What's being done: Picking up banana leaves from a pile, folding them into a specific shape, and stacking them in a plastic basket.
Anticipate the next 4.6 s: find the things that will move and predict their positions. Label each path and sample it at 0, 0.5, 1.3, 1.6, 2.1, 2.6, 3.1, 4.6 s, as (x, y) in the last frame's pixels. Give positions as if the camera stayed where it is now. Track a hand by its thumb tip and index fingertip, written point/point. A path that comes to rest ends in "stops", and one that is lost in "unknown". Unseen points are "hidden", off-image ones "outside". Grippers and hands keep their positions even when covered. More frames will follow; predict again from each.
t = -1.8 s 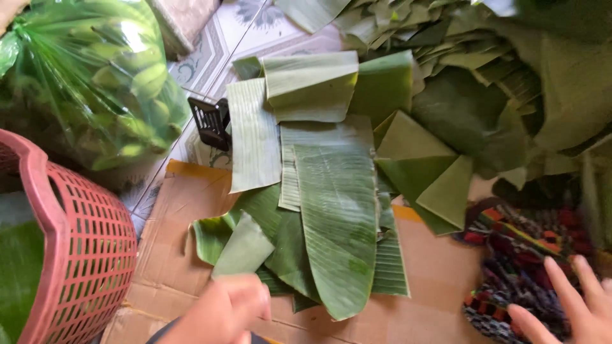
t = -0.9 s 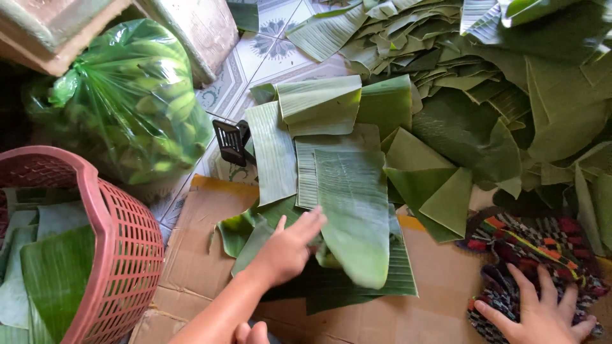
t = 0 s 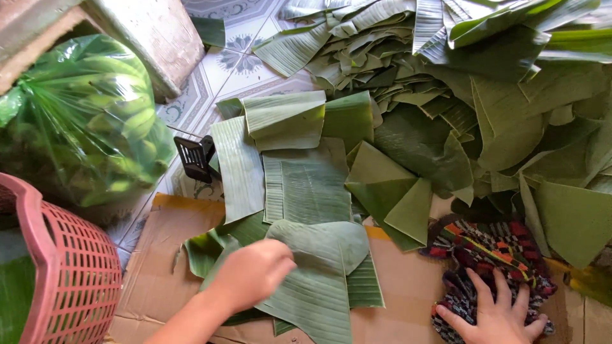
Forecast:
multicolored knitted cloth: (488, 268) (495, 275) (482, 276) (485, 277) (483, 272) (485, 275) (488, 273) (459, 279)
squarish banana leaf piece: (308, 291) (295, 272) (311, 269) (329, 277) (330, 275) (334, 285) (334, 295) (334, 295)
left hand: (288, 265)/(288, 263) (341, 294)/(341, 292) (247, 260)/(243, 259) (264, 274)/(259, 264) (264, 272)/(259, 264) (262, 276)/(266, 271) (279, 282)/(274, 274) (273, 284)/(267, 289)
right hand: (439, 309)/(474, 274) (444, 309)/(482, 278) (443, 313)/(483, 277) (445, 311)/(485, 276) (446, 310)/(486, 274) (446, 310)/(485, 275) (446, 310)/(487, 276) (434, 334)/(454, 285)

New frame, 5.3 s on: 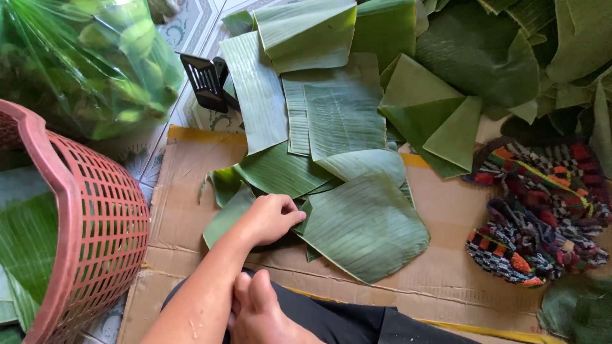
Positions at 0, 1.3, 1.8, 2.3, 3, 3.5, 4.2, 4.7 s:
multicolored knitted cloth: (537, 212) (537, 212) (516, 168) (391, 153) (496, 198) (379, 184) hidden hidden
squarish banana leaf piece: (365, 227) (361, 225) (367, 194) (365, 213) (370, 141) (346, 206) (194, 145) hidden
left hand: (300, 217)/(293, 220) (308, 225)/(297, 224) (315, 214)/(299, 222) (313, 222)/(300, 225) (317, 203)/(325, 198) (314, 243)/(310, 250) (113, 207)/(108, 188) (191, 187)/(206, 147)
right hand: (263, 273)/(211, 271) (270, 270)/(222, 274) (307, 221)/(303, 222) (361, 190)/(370, 180) (455, 255)/(487, 193) (375, 186)/(395, 192) unknown

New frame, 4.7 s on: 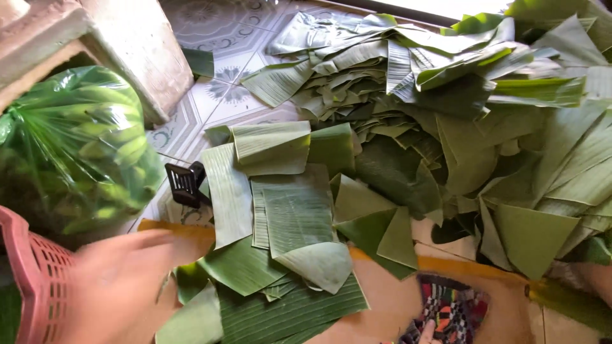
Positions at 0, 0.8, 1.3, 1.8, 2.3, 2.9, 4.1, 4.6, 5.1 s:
multicolored knitted cloth: hidden (448, 321) (469, 321) (458, 320) (435, 321) (425, 320) (420, 319) (416, 316) (414, 324)
long banana leaf piece with rounded tip: (301, 229) (307, 240) (272, 240) (307, 316) (292, 320) (302, 317) (311, 314) (319, 315) (319, 315)
left hand: (165, 278)/(184, 245) (304, 281)/(320, 273) (237, 255)/(228, 238) (249, 300)/(270, 273) (244, 287)/(239, 271) (243, 287)/(238, 290) (243, 296)/(239, 300) (250, 306)/(239, 313) (253, 299)/(242, 307)

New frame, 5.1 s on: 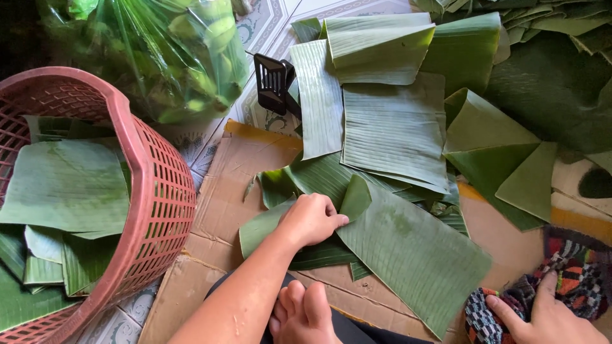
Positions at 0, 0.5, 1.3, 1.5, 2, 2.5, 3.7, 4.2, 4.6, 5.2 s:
right hand: (494, 302)/(563, 278) (490, 301)/(564, 279) (493, 298)/(565, 275) (495, 299)/(567, 276) (493, 300)/(566, 277) (320, 292)/(284, 290) (318, 298)/(290, 299) (314, 288)/(280, 297) (314, 286)/(279, 295) (317, 289)/(294, 300)

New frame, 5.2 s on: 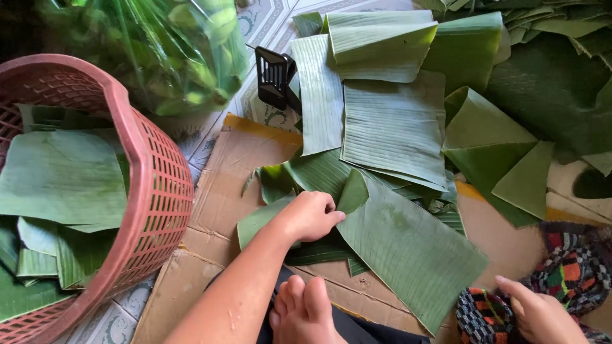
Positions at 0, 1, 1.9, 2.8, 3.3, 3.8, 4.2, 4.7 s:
multicolored knitted cloth: (545, 282) (552, 291) (561, 289) (571, 283) (531, 272) stops
long banana leaf piece with rounded tip: (411, 247) (410, 247) (412, 249) (414, 246) (413, 246) (409, 225) (411, 229) (417, 231)
left hand: (339, 218)/(329, 220) (342, 217)/(332, 220) (345, 218)/(333, 222) (341, 219)/(330, 218) (341, 218)/(331, 217) (341, 199)/(334, 208) (340, 207)/(328, 213) (345, 213)/(334, 221)
right hand: (315, 284)/(292, 295) (323, 283)/(281, 276) (309, 290)/(302, 309) (311, 291)/(288, 302) (314, 284)/(287, 303) (314, 285)/(281, 293) (314, 282)/(291, 296) (316, 279)/(283, 290)

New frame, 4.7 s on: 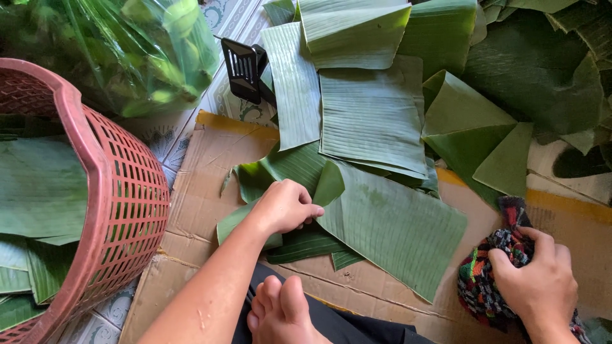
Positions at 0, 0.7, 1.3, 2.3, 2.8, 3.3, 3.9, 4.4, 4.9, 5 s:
long banana leaf piece with rounded tip: (392, 226) (396, 228) (391, 230) (391, 231) (390, 232) (393, 235) (393, 238) (396, 239) stops
left hand: (318, 211)/(308, 219) (319, 212)/(309, 222) (325, 203)/(309, 210) (315, 205)/(309, 205) (326, 214)/(307, 217) (311, 210)/(308, 216) (306, 208)/(305, 217) (326, 218)/(309, 217) (320, 213)/(309, 214) (319, 214)/(310, 214)
right hand: (295, 279)/(261, 293) (296, 279)/(258, 290) (303, 282)/(258, 279) (299, 281)/(261, 289) (299, 281)/(259, 290) (303, 284)/(257, 283) stops

